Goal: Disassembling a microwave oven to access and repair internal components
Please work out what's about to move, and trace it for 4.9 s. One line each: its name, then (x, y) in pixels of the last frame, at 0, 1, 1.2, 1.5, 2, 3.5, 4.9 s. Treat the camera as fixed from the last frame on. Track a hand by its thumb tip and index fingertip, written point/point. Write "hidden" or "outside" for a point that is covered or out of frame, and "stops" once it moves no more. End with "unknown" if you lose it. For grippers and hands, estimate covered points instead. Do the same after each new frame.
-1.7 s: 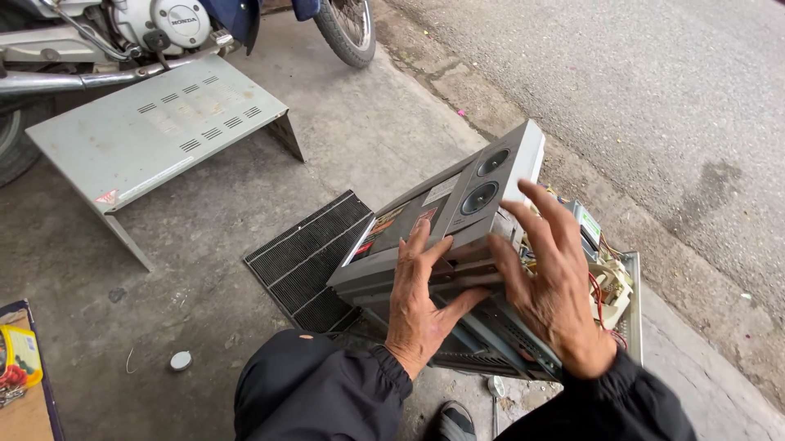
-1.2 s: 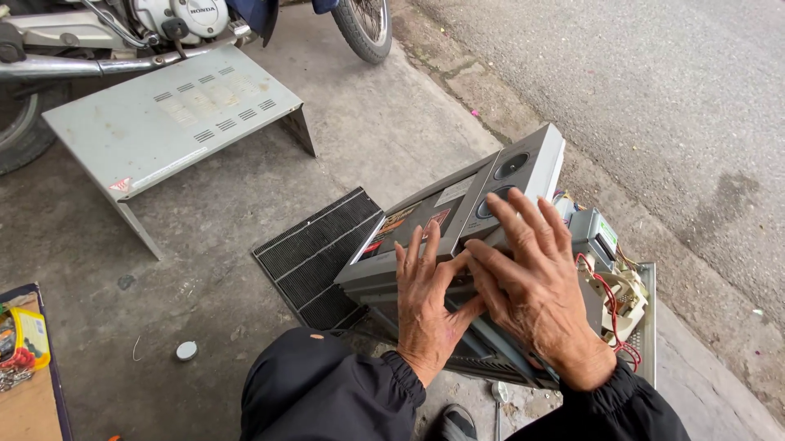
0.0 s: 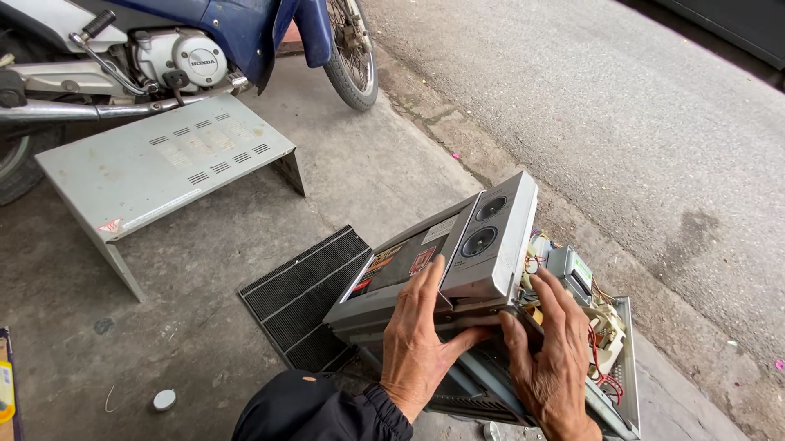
left hand: (485, 330)/(440, 261) (486, 330)/(457, 291) (486, 332)/(459, 294) (460, 315)/(440, 273) (475, 328)/(446, 275) (478, 332)/(452, 283) (474, 325)/(427, 260)
right hand: (507, 318)/(538, 277) (506, 327)/(530, 300) (504, 326)/(526, 300) (512, 327)/(537, 301) (515, 326)/(541, 301) (510, 329)/(535, 302) (507, 330)/(530, 303)

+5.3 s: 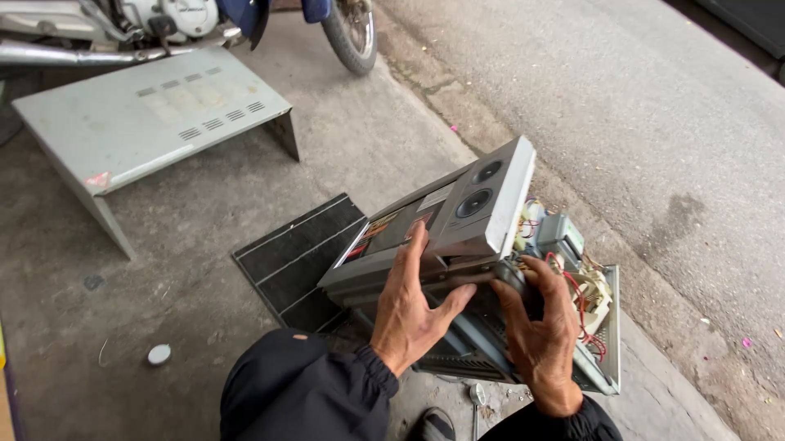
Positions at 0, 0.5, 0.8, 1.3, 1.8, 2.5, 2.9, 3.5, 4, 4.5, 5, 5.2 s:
microwave oven without its cover: (476, 267) (463, 272) (462, 271) (468, 268) (476, 271) (495, 275) (507, 280) (486, 265) (456, 253) (435, 241) (426, 248) (426, 243)
orange-handled screwdriver with chrome collar: hidden (322, 364) (322, 364) (340, 370) (358, 391) outside stops
left hand: (469, 289)/(420, 223) (424, 338)/(404, 307) (339, 406)/(333, 369) (295, 374)/(310, 346) (325, 419)/(325, 424) (382, 305)/(362, 273) (426, 287)/(412, 213) (412, 278)/(382, 212) (373, 219)/(349, 204) (356, 207)/(331, 199) (373, 197)/(322, 195) (392, 215)/(307, 191)
right hand: (501, 286)/(526, 261) (521, 277)/(549, 260) (533, 283)/(550, 284) (531, 289)/(551, 288) (503, 282)/(532, 263) (469, 272)/(495, 241) (454, 270)/(482, 234) (431, 256)/(449, 222) (376, 241)/(391, 205) (353, 233)/(362, 202) (554, 240)/(551, 230) (589, 234)/(569, 242)

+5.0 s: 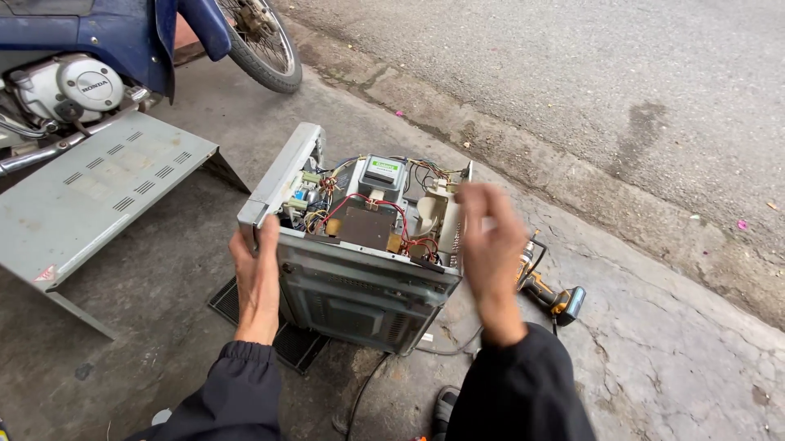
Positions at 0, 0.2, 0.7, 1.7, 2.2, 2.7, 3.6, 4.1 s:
microwave oven without its cover: (358, 239) (359, 235) (362, 235) (355, 294) (359, 294) (362, 293) (361, 290) (352, 299)
left hand: (278, 209)/(246, 222) (309, 219)/(228, 223) (299, 239)/(217, 240) (209, 356)/(186, 331) (212, 357)/(211, 337) (213, 354)/(215, 337) (216, 350)/(227, 344) (207, 352)/(198, 328)
right hand: (464, 193)/(459, 185) (518, 174)/(505, 188) (469, 152)/(453, 160) (471, 208)/(450, 208) (474, 208)/(453, 211) (476, 209)/(454, 210) (479, 211)/(456, 212) (469, 212)/(450, 213)

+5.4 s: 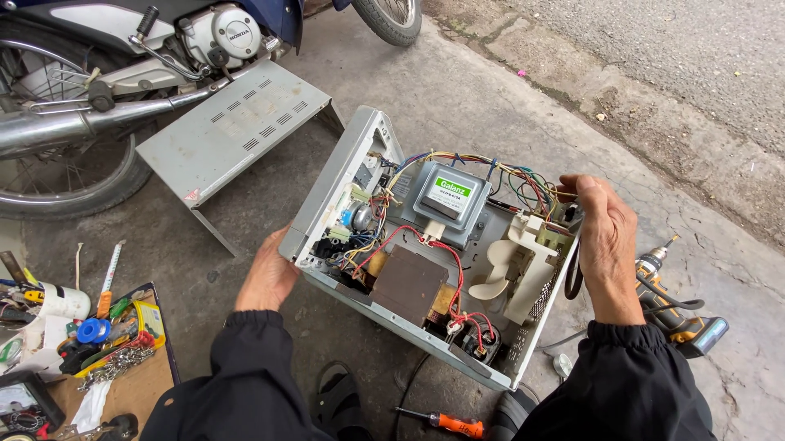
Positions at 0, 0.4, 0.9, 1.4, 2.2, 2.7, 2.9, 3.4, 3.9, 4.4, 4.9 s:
microwave oven without its cover: (432, 251) (433, 249) (431, 238) (456, 212) (529, 201) (537, 175) (509, 168) (384, 196) (378, 260) (381, 267) (386, 243)
left hand: (294, 222)/(307, 222) (317, 204)/(319, 207) (324, 198)/(326, 201) (335, 162)/(359, 171) (415, 103)/(449, 115) (451, 72)/(460, 67) (429, 78)/(436, 80) (306, 191)/(309, 202) (266, 339)/(275, 305) (261, 351)/(276, 323) (246, 340)/(270, 313)
right hand: (584, 177)/(557, 177) (584, 172)/(560, 173) (584, 164)/(559, 166) (594, 148)/(571, 157) (685, 218)/(673, 213) (655, 226)/(665, 231) (611, 210)/(627, 212) (442, 225)/(472, 203) (550, 235)/(555, 242) (503, 279)/(490, 289) (509, 224)/(502, 237)

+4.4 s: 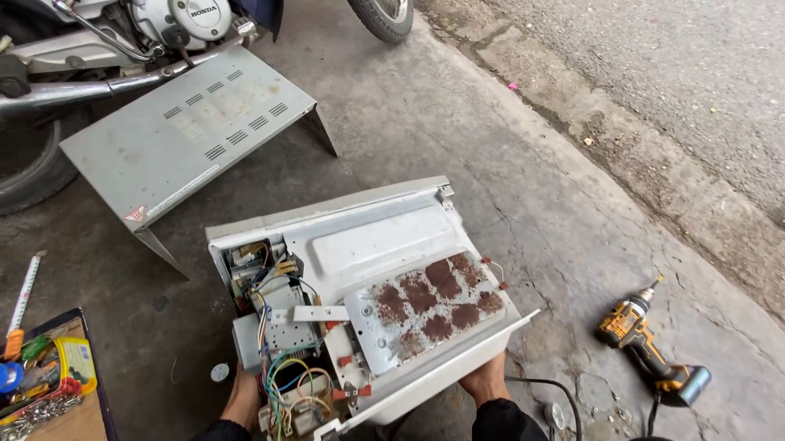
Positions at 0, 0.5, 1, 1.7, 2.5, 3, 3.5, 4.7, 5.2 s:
microwave oven without its cover: (362, 300) (371, 278) (412, 251) (422, 267) (426, 251) (457, 240) (441, 245) (445, 245) (444, 268)
left hand: (216, 397)/(236, 362) (198, 391)/(229, 355) (214, 398)/(247, 367) (274, 327)/(303, 314) (323, 337)/(358, 324) (408, 356)/(416, 345) (428, 361)/(430, 354) (358, 313)/(339, 283) (369, 318)/(339, 288)
right hand: (494, 322)/(478, 328) (505, 264)/(497, 278) (503, 278)/(492, 292) (452, 310)/(434, 326) (480, 272)/(455, 292) (547, 247)/(537, 256) (390, 358)/(395, 342) (528, 363)/(525, 369) (517, 373)/(519, 367)

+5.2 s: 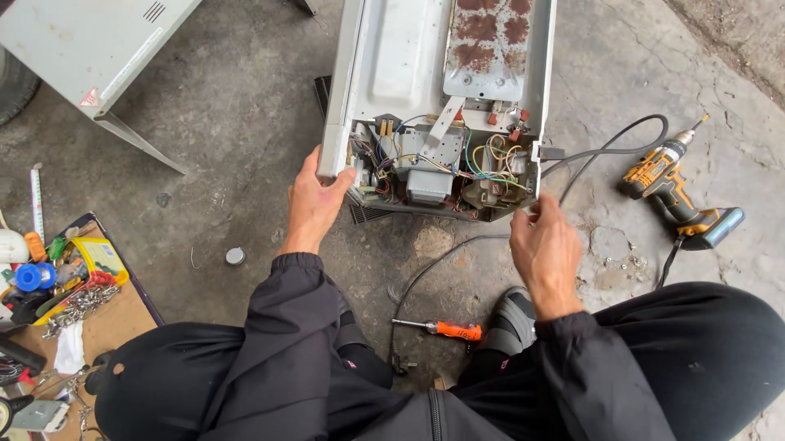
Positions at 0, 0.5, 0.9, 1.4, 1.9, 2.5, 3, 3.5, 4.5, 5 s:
left hand: (359, 169)/(326, 145) (340, 160)/(327, 148) (341, 156)/(327, 145) stops
right hand: (525, 212)/(528, 207) (371, 193)/(369, 200) (375, 189)/(375, 193) (374, 184)/(376, 189) (372, 183)/(375, 189) (371, 186)/(376, 191) (370, 187)/(373, 192) (376, 183)/(377, 191) (392, 209)/(391, 210) (377, 194)/(376, 199)

